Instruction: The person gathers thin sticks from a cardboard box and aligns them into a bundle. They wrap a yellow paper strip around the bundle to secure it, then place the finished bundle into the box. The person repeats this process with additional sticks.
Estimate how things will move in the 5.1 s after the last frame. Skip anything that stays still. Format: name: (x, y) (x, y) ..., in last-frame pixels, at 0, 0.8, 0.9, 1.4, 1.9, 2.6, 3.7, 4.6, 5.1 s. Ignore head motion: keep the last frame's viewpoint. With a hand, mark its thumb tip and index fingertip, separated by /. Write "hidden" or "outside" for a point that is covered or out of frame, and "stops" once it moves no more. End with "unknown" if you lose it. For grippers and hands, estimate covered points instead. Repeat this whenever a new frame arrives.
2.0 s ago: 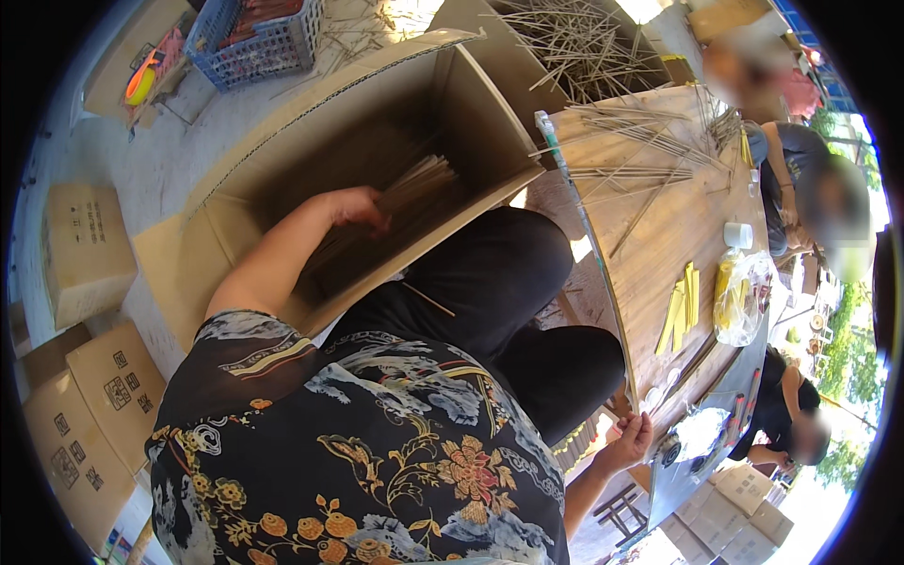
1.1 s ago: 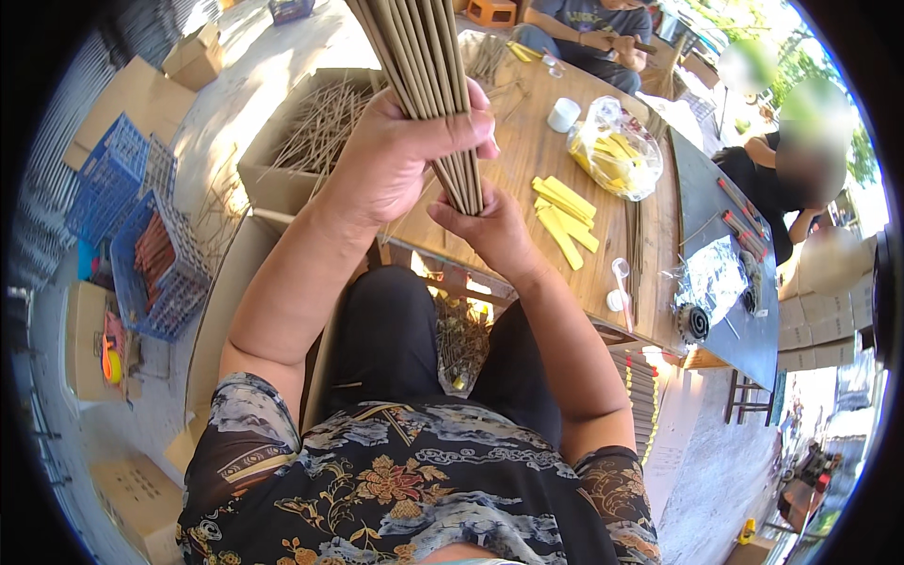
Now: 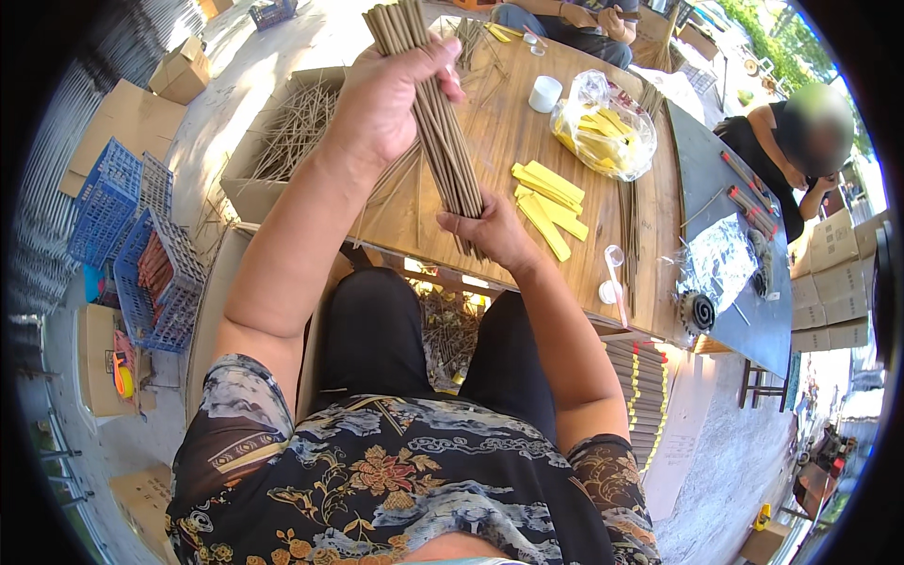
bundle of thin brown sticks: (435, 130) (440, 236) (440, 242) (443, 262) (439, 271) (440, 266) (451, 262) (436, 278) (435, 288)
left hand: (450, 48)/(449, 54) (413, 170)/(456, 129) (412, 176)/(458, 134) (428, 183)/(458, 164) (426, 194)/(445, 175) (404, 178)/(418, 167) (159, 97)/(173, 96) (429, 255)/(460, 226) (420, 267)/(452, 228)
right hand: (440, 216)/(445, 205) (461, 320)/(435, 307) (465, 321)/(435, 311) (472, 325)/(436, 312) (452, 360)/(437, 334) (447, 350)/(444, 330) (455, 338)/(451, 315) (455, 341)/(431, 332) (452, 362)/(435, 336)

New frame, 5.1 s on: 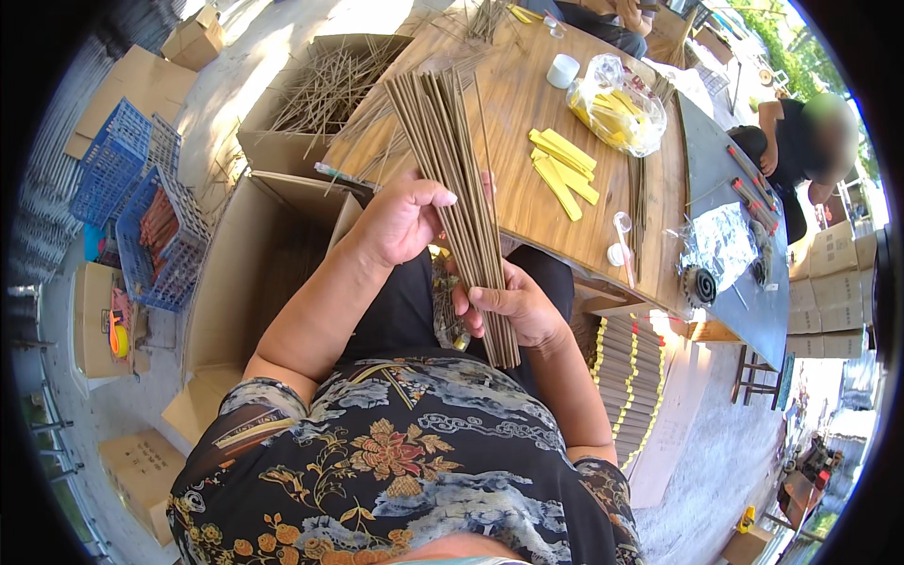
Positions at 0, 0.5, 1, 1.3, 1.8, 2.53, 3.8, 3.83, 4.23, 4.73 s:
bundle of thin brown sticks: (460, 219) (465, 217) (465, 218) (479, 211) (467, 209) (483, 198) (455, 206) (455, 207) (456, 218) (456, 233)
single thin brown stick: hidden hidden (371, 104) (220, 31) hidden hidden hidden hidden hidden hidden
left hand: (449, 196)/(479, 166) (421, 128)/(412, 106) (305, 29)/(301, 28) (201, 37)/(202, 39) (467, 143)/(488, 150) (469, 198)/(472, 205) (442, 174)/(453, 159) (441, 175)/(452, 158) (427, 187)/(458, 171) (451, 188)/(467, 176)
right hand: (473, 292)/(455, 269) (469, 295)/(461, 273) (474, 302)/(470, 277) (484, 283)/(471, 257) (482, 278)/(455, 251) (492, 282)/(475, 250) (468, 295)/(463, 272) (470, 295)/(464, 273) (484, 298)/(465, 274) (488, 310)/(464, 286)

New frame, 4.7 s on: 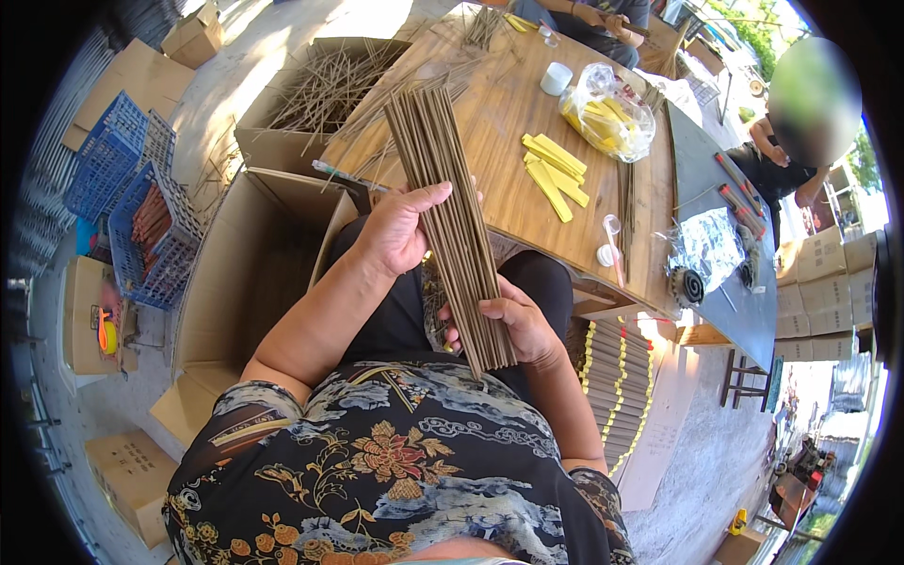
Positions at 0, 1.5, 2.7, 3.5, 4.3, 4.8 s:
bundle of thin brown sticks: (452, 229) (497, 223) (524, 200) (517, 199) (548, 184) (538, 186)
short broken stick piece: (335, 327) (335, 327) (335, 327) (335, 327) (335, 327) (410, 277)
left hand: (448, 185)/(463, 175) (513, 199)/(523, 194) (528, 170)/(540, 153) (512, 178)/(536, 153) (459, 118)/(478, 122) (396, 290)/(391, 286)
right hand: (482, 304)/(458, 281) (500, 321)/(471, 302) (535, 273)/(502, 261) (530, 282)/(505, 268) (548, 277)/(536, 262) (543, 275)/(522, 252)

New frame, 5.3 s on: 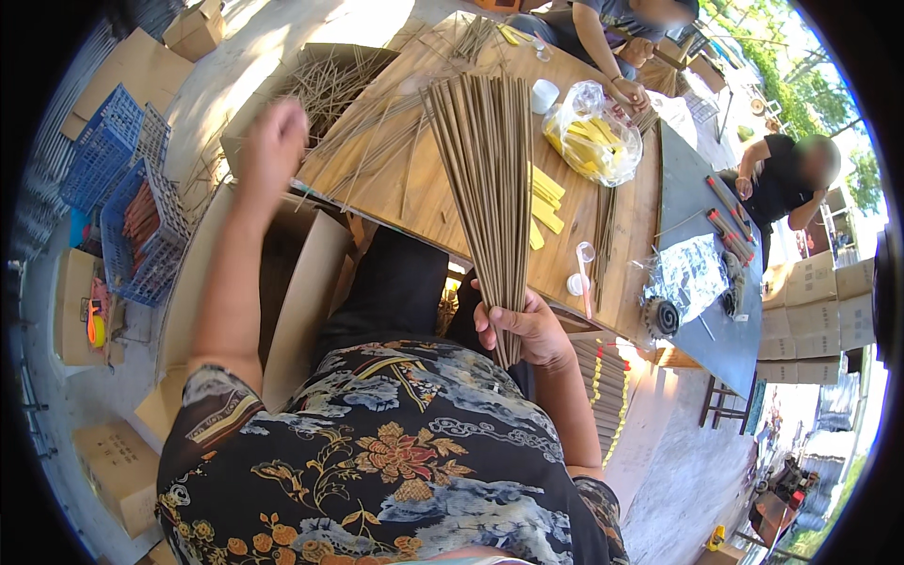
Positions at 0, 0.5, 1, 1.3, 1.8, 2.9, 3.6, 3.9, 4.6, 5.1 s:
bundle of thin brown sticks: (492, 215) (476, 217) (473, 231) (468, 235) (467, 236) (465, 229) (461, 211) (458, 212) (477, 207) (460, 201)
left hand: (314, 134)/(307, 129) (482, 172)/(505, 168) (474, 172)/(507, 178) (472, 179)/(498, 179) (471, 180)/(496, 179) (471, 177)/(492, 173) (478, 167)/(490, 157) (463, 166)/(490, 148) (437, 129)/(437, 111) (458, 161)/(452, 164)
right hand: (493, 313)/(475, 284) (476, 317)/(459, 294) (499, 305)/(464, 301) (496, 307)/(465, 304) (496, 306)/(463, 303) (471, 323)/(452, 300) (462, 311)/(440, 288) (460, 312)/(438, 291) (467, 304)/(458, 284) (459, 304)/(457, 284)

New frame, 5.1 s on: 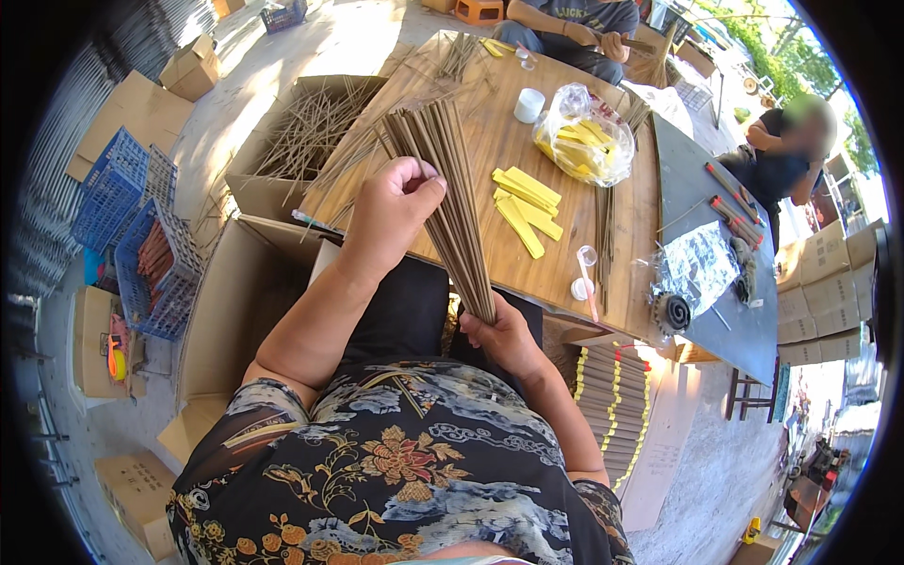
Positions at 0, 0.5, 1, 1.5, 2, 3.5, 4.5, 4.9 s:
bundle of thin brown sticks: (452, 219) (448, 223) (455, 234) (458, 227) (456, 240) (467, 224) (456, 229) (456, 230)
left hand: (444, 181)/(438, 185) (426, 146)/(415, 159) (169, 47)/(173, 48) (425, 181)/(432, 165) (458, 215)/(464, 195) (409, 166)/(394, 129) (428, 174)/(417, 180) (425, 187)/(425, 185)
right hand: (462, 319)/(460, 300) (462, 321)/(461, 304) (465, 324)/(464, 314) (459, 320)/(450, 300) (465, 326)/(448, 310) (474, 317)/(473, 311) (477, 317)/(480, 289) (477, 317)/(481, 289)

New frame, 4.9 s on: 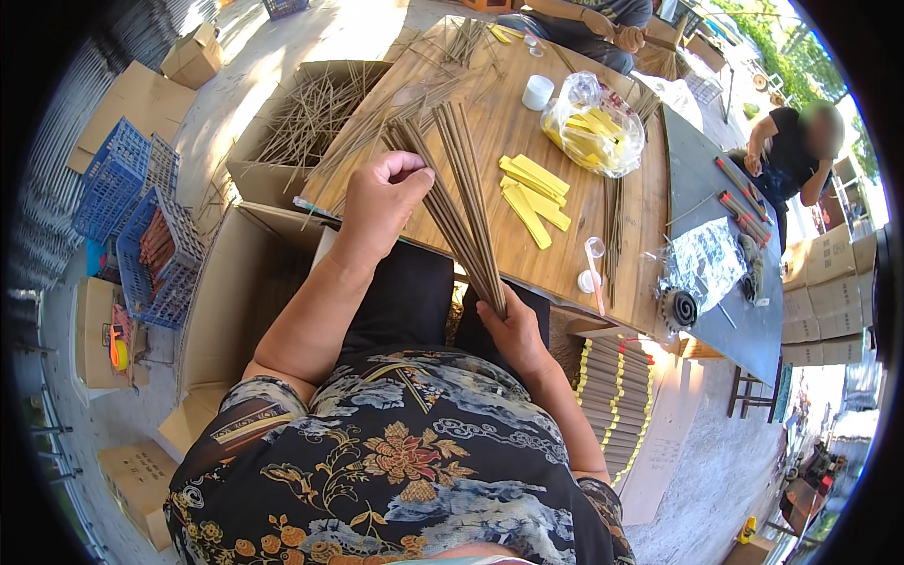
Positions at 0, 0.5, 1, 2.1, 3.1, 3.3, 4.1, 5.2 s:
single thin brown stick: hidden hidden hidden hidden (437, 195) (397, 134) hidden hidden
left hand: (429, 174)/(429, 172) (437, 184)/(436, 184) (443, 181)/(444, 183) (409, 159)/(415, 157) (397, 123)/(401, 125) (351, 78)/(356, 78) (345, 112)/(331, 98) (374, 102)/(376, 108)
right hand: (482, 308)/(485, 280) (482, 308)/(485, 281) (481, 309)/(484, 283) (482, 312)/(482, 288) (481, 313)/(481, 289) (480, 314)/(480, 292) (475, 306)/(473, 297) (482, 309)/(484, 284)

